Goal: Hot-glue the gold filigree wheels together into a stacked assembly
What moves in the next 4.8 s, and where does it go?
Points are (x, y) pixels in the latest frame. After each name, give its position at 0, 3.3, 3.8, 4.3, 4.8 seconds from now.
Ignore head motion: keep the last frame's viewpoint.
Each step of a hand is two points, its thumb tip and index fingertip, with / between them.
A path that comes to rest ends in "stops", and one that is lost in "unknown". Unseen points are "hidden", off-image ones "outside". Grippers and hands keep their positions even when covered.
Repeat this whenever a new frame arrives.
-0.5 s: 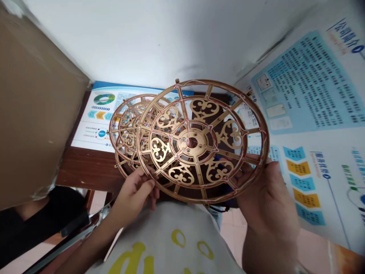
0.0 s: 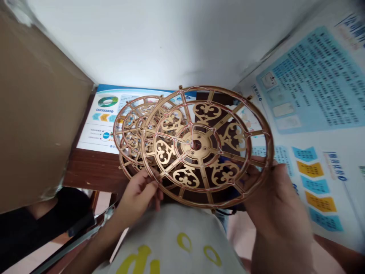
gold filigree wheel: (197, 145) (216, 175) (216, 180) (208, 174) (207, 173)
left hand: (166, 181)/(160, 180) (160, 178)/(164, 176) (157, 179)/(161, 176) (156, 177)/(156, 170) (155, 175)/(156, 167)

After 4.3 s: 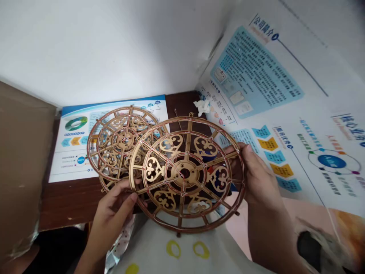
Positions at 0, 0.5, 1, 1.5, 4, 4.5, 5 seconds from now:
right hand: (244, 143)/(224, 151) (242, 144)/(222, 150) (243, 143)/(222, 150) (242, 143)/(222, 149) (255, 146)/(223, 155) (256, 149)/(223, 155) (255, 148)/(224, 159)

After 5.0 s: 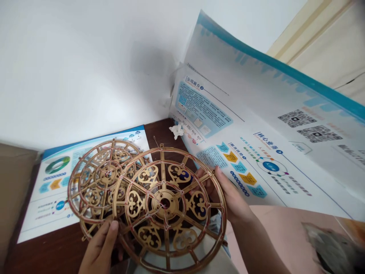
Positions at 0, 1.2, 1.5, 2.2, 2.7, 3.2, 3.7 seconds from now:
gold filigree wheel: (165, 203) (164, 196) (164, 195) (140, 186) (48, 189) (55, 188) (63, 184)
right hand: (213, 164)/(196, 177) (207, 157)/(189, 165) (206, 158)/(193, 172) (200, 159)/(193, 167) (151, 168)/(146, 167) (163, 174)/(157, 173) (157, 184)/(154, 181)

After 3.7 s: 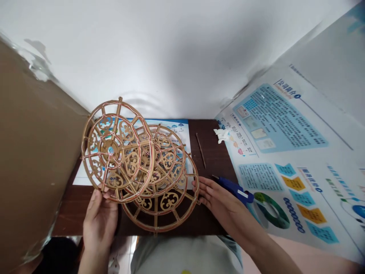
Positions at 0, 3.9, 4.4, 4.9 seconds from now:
gold filigree wheel: (114, 152) (138, 150) stops
gold filigree wheel: (157, 178) (247, 192) (239, 193) (252, 196)
left hand: (101, 190)/(100, 188) (206, 195)/(188, 168) (202, 195)/(189, 174) (196, 197)/(202, 176)

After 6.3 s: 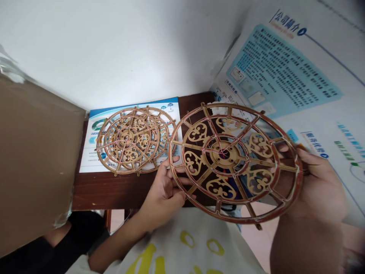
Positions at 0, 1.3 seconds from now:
gold filigree wheel: (224, 153) (224, 146)
left hand: (194, 191)/(181, 160) (202, 196)/(186, 163)

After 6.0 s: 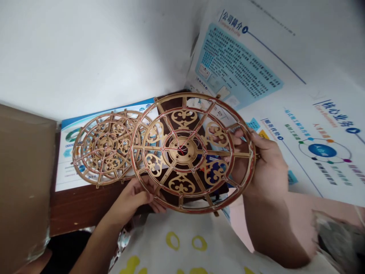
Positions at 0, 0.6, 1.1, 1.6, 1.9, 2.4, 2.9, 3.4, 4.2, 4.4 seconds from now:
gold filigree wheel: (183, 150) (131, 131) (117, 129) (107, 146) (107, 147) (109, 147) (112, 146) (110, 147) (108, 147) (106, 147)
blue hot glue gun: (214, 163) (214, 163) (213, 170) (187, 180) (184, 180) (181, 178) stops
left hand: (159, 197)/(158, 193) (145, 183)/(150, 176) (135, 170)/(144, 153) (142, 172)/(155, 156) (149, 172)/(159, 158) unknown
right hand: (252, 134)/(238, 136) (213, 157)/(228, 173) (213, 176)/(210, 176) (184, 187)/(176, 187) (177, 189)/(174, 189) (175, 185)/(173, 188) (174, 185)/(178, 192) (173, 184)/(178, 193) (174, 185)/(178, 192) (174, 185)/(173, 191)

